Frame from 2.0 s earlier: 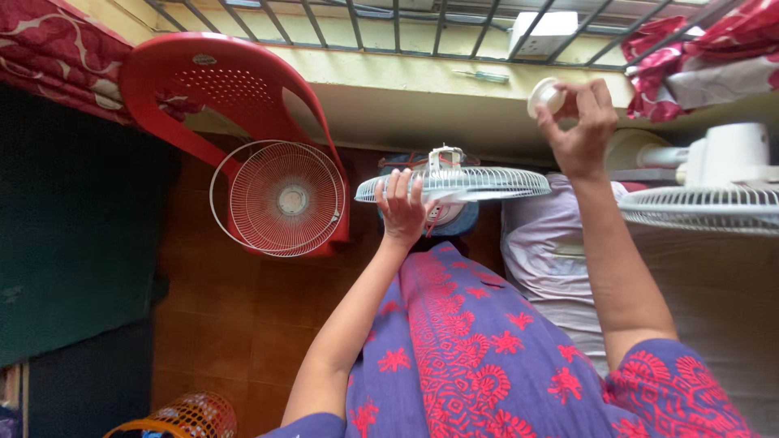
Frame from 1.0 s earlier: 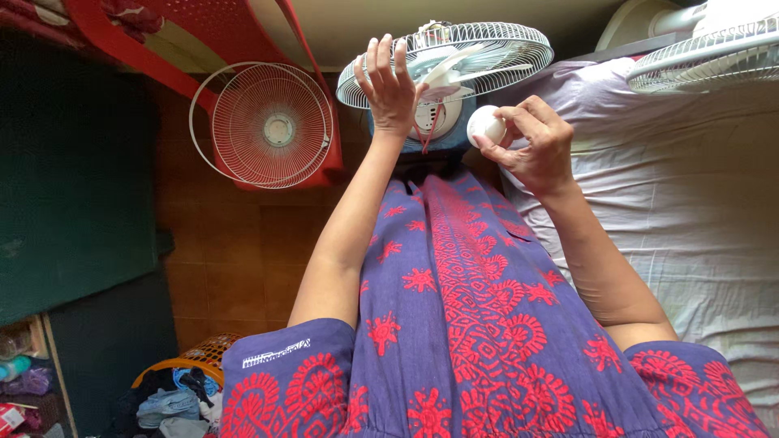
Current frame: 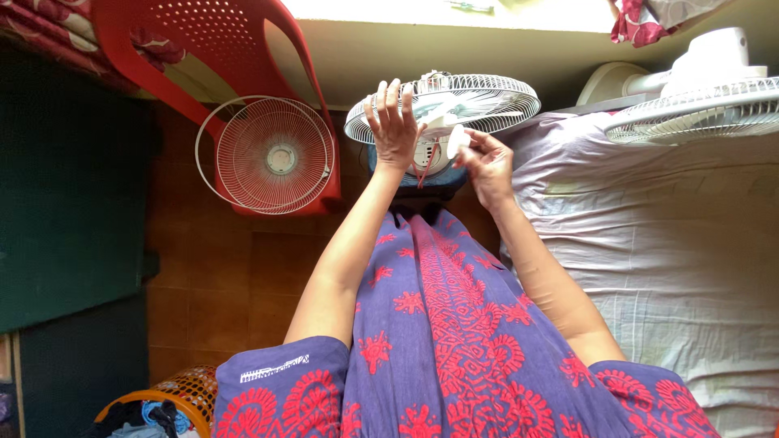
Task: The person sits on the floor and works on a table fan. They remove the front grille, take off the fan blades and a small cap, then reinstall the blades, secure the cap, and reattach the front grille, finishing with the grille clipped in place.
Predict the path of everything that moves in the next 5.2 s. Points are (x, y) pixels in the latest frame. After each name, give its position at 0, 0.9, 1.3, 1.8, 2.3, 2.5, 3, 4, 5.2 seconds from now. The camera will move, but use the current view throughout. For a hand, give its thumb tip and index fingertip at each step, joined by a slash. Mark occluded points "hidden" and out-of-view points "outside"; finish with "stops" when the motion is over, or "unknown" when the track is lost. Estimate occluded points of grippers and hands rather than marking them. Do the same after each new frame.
small white fan blade cap: (458, 142) (463, 144) (451, 149) (457, 157) (445, 151) (446, 150) (446, 157) (448, 145) (445, 143)
left hand: (427, 124)/(408, 87) (431, 138)/(418, 126) (434, 150)/(442, 142) (429, 110)/(413, 97) (438, 131)/(429, 105) (436, 130)/(434, 111) (440, 130)/(439, 116) (438, 126)/(439, 117) (437, 121)/(439, 116)
right hand: (461, 149)/(462, 129) (455, 150)/(476, 148) (441, 157)/(459, 143) (450, 156)/(465, 157) (434, 150)/(450, 153) (435, 151)/(452, 152) (436, 160)/(453, 159) (442, 142)/(453, 143) (451, 133)/(454, 136)

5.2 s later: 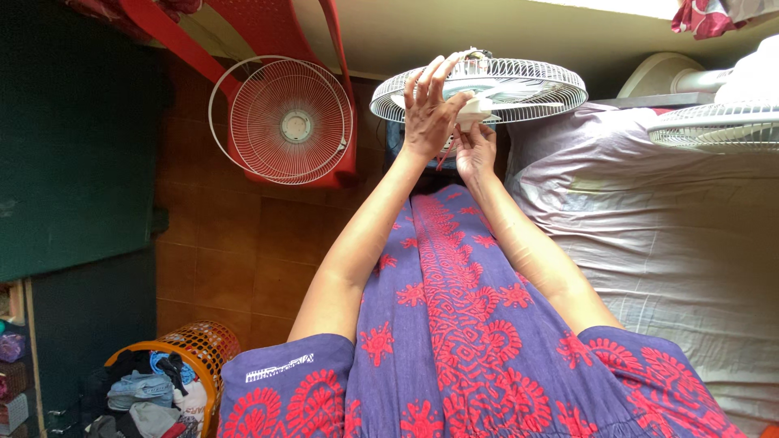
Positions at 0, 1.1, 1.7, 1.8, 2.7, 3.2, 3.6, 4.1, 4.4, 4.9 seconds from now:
right hand: (478, 114)/(480, 117) (477, 113)/(457, 117) (474, 111)/(472, 115) (475, 115)/(468, 119) (469, 116)/(469, 111) (465, 114)/(460, 108) (466, 113)/(464, 106) (463, 113)/(455, 108) (465, 114)/(472, 111) (464, 116)/(470, 114)

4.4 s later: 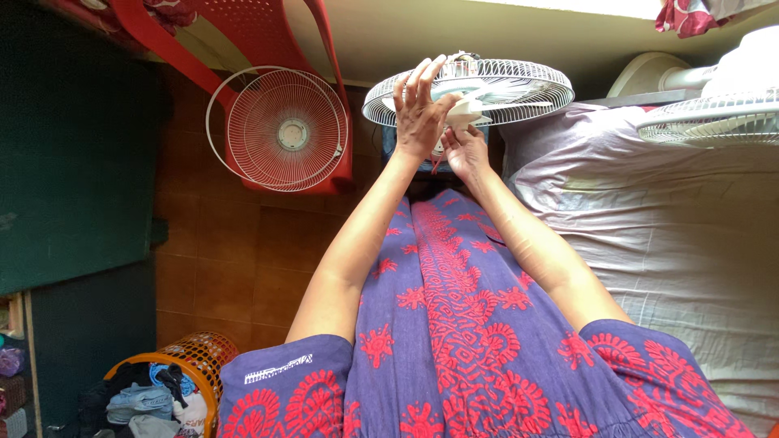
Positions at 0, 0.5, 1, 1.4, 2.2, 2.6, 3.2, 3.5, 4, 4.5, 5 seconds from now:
left hand: (455, 102)/(457, 97) (454, 103)/(456, 98) (452, 105)/(456, 99) (454, 105)/(459, 98) (451, 108)/(457, 101) (453, 107)/(459, 99) (452, 108)/(458, 101) (451, 106)/(447, 103) (449, 108)/(445, 108) (447, 106)/(443, 105) (455, 105)/(449, 106)
right hand: (458, 119)/(465, 115) (457, 120)/(464, 118) (450, 116)/(459, 115) (471, 110)/(455, 112) (466, 113)/(447, 124) (465, 118)/(445, 128) (462, 113)/(443, 120) (460, 113)/(445, 127) (461, 108)/(446, 122) (462, 109)/(445, 124) (456, 109)/(450, 120)

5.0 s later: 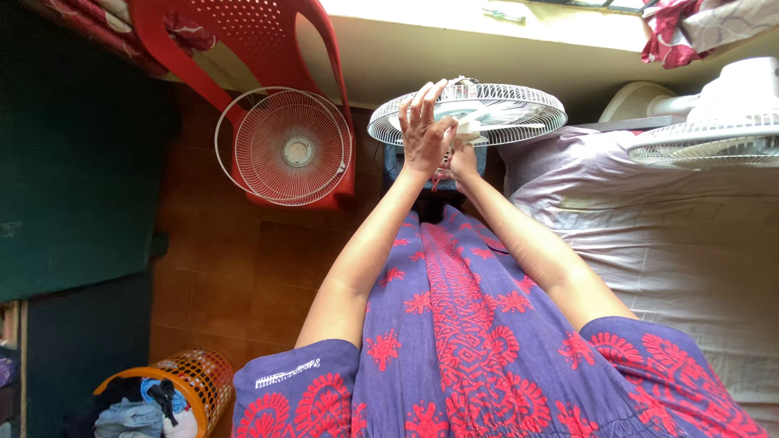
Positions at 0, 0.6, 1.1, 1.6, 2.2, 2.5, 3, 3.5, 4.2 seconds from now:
left hand: (455, 126)/(450, 127) (445, 128)/(444, 117) (448, 132)/(443, 115) (452, 122)/(456, 115) (453, 124)/(458, 119) (450, 127)/(457, 120) (431, 130)/(434, 118) (416, 135)/(413, 122) (458, 122)/(457, 121)
right hand: (455, 131)/(450, 141) (455, 134)/(459, 137) (455, 143)/(455, 150) (454, 131)/(441, 139) (449, 134)/(442, 144) (446, 137)/(444, 151) (495, 137)/(502, 128) (508, 135)/(517, 125) (449, 136)/(444, 150)

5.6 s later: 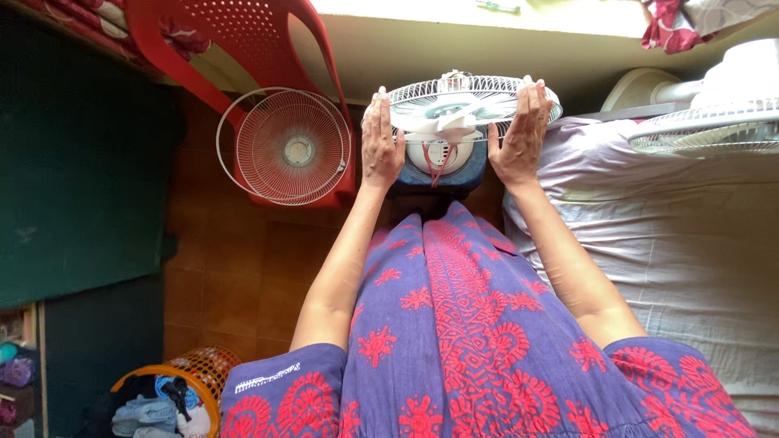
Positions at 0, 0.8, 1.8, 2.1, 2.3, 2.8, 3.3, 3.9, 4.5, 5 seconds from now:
white front fan grille with rim ring: (293, 148) (293, 148) (293, 148) (293, 148) (293, 148) (293, 148) (296, 150) (292, 151) (295, 175) (335, 219)
left hand: (401, 130)/(383, 97) (380, 142)/(363, 108) (333, 210)/(320, 186) (340, 216)/(333, 196) (341, 208)/(344, 197) (360, 207)/(348, 195) (353, 207)/(339, 192) (338, 200)/(340, 203) (277, 166)/(277, 155) (341, 205)/(344, 189)
right hand: (490, 123)/(523, 87) (500, 116)/(520, 80) (547, 120)/(571, 73) (480, 166)/(488, 131) (452, 181)/(449, 146) (407, 188)/(390, 172) (376, 200)/(373, 195) (391, 212)/(388, 208) (369, 205)/(359, 196) (398, 188)/(393, 182)

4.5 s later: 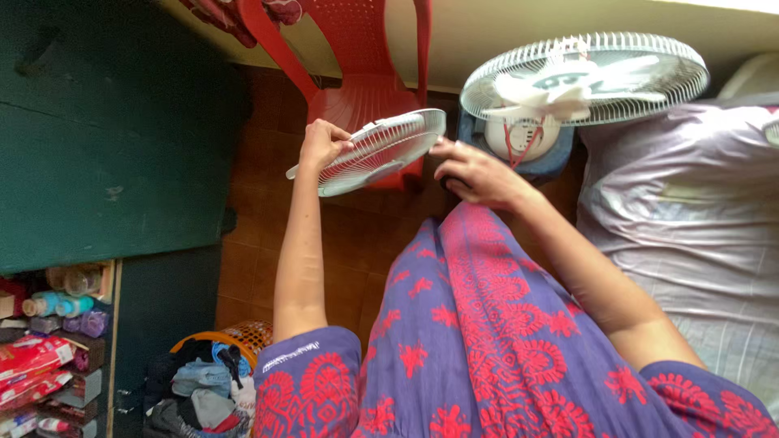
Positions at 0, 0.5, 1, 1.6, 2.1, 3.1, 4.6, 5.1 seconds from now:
white front fan grille with rim ring: (371, 152) (433, 191) (523, 184) (569, 147) (594, 109) (588, 98) (586, 103) (571, 112)
left hand: (349, 144)/(349, 133) (424, 183)/(428, 166) (488, 189)/(496, 173) (510, 153)/(517, 136) (535, 115)/(537, 80) (532, 80)/(525, 65) (553, 84)/(540, 73) (546, 91)/(537, 74)
right hand: (449, 186)/(440, 176) (486, 168)/(477, 163) (552, 174)/(547, 155) (602, 134)/(603, 121) (646, 94)/(652, 83) (630, 77)/(623, 52) (648, 75)/(640, 49) (635, 79)/(644, 72)

